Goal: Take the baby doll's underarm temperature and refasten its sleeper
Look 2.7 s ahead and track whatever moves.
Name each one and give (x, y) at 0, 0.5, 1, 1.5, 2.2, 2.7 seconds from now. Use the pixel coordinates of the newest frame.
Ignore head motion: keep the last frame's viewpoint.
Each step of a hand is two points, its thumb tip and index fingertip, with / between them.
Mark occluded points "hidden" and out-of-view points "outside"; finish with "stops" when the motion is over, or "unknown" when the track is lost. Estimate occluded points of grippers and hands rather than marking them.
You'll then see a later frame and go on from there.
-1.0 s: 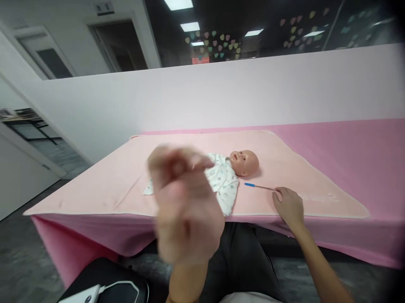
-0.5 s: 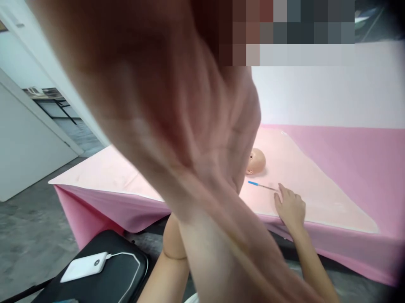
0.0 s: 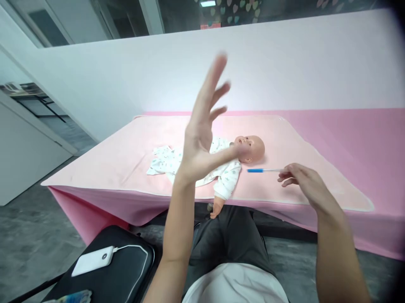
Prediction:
glass thermometer with blue tip: (265, 170) (245, 148) (252, 163) (261, 170) stops
right hand: (287, 165)/(282, 173) (263, 137)/(271, 152) (267, 154)/(268, 168) (244, 156)/(243, 152) (227, 153)/(227, 151) (228, 152)/(229, 152)

